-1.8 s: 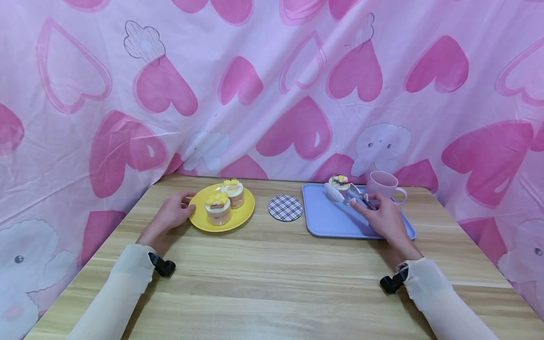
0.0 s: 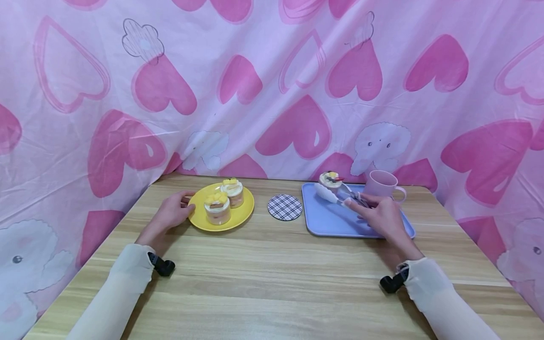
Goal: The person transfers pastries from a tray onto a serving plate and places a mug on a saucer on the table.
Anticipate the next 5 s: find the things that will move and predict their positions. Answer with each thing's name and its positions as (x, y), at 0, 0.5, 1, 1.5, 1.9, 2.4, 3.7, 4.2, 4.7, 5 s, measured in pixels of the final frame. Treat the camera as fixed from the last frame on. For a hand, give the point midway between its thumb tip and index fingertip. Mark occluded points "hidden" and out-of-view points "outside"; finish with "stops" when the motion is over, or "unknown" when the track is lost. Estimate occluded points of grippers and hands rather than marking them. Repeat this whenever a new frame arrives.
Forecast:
strawberry-topped cupcake: (330, 183) (319, 184) (307, 188) (299, 192) (291, 194) (281, 197) (259, 198) (255, 197) (251, 197) (248, 196)
metal tongs with white tips: (343, 197) (334, 199) (325, 203) (318, 207) (312, 209) (303, 212) (282, 211) (277, 209) (274, 209) (270, 208)
right hand: (356, 199) (345, 200) (335, 204) (327, 207) (319, 209) (309, 211) (287, 209) (280, 209) (276, 208) (273, 207)

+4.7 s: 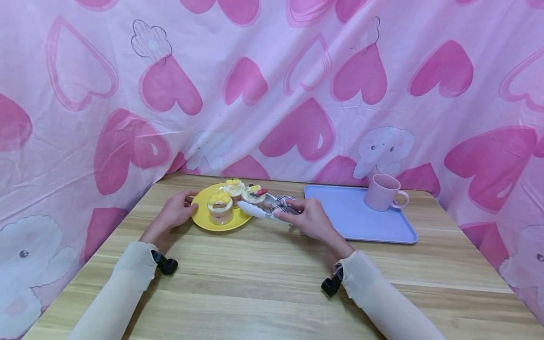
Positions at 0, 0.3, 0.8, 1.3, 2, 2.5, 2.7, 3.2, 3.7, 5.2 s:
strawberry-topped cupcake: (254, 197) (251, 196) (247, 196) (251, 198) (246, 196) (244, 195) (243, 195) (240, 201) stops
metal tongs with white tips: (276, 210) (273, 209) (269, 208) (274, 210) (268, 208) (264, 207) (264, 207) (276, 214) (296, 210) (321, 210)
right hand: (279, 209) (276, 208) (271, 209) (278, 209) (271, 209) (267, 207) (267, 207) (280, 213) (298, 207) (324, 209)

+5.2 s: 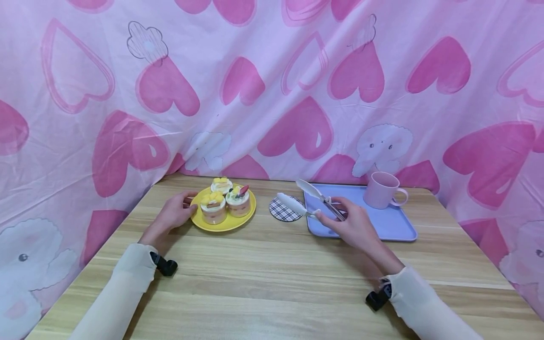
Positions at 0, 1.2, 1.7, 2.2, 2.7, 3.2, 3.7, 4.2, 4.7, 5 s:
metal tongs with white tips: (320, 209) (346, 215) (359, 220) (376, 234) (381, 242) stops
right hand: (323, 208) (351, 213) (363, 227) (377, 235) (384, 243) (386, 241) (399, 212) (403, 195) (407, 187) (400, 188)

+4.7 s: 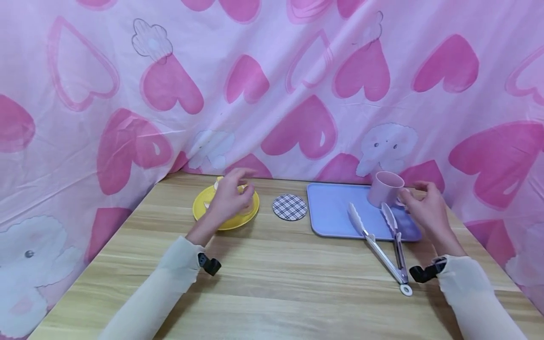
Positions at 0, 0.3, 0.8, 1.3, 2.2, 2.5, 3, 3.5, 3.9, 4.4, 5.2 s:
pink mug: (386, 189) (386, 189) (385, 189) (389, 189) (388, 190) (388, 190) (390, 184) (385, 178) (365, 175) (345, 178) (318, 183)
left hand: (256, 180) (277, 194) (287, 213) (282, 214) (280, 208) stops
right hand: (412, 187) (405, 188) (403, 193) (405, 196) (407, 195) (408, 193) (407, 189) (403, 179) (385, 176) (362, 177) (333, 182)

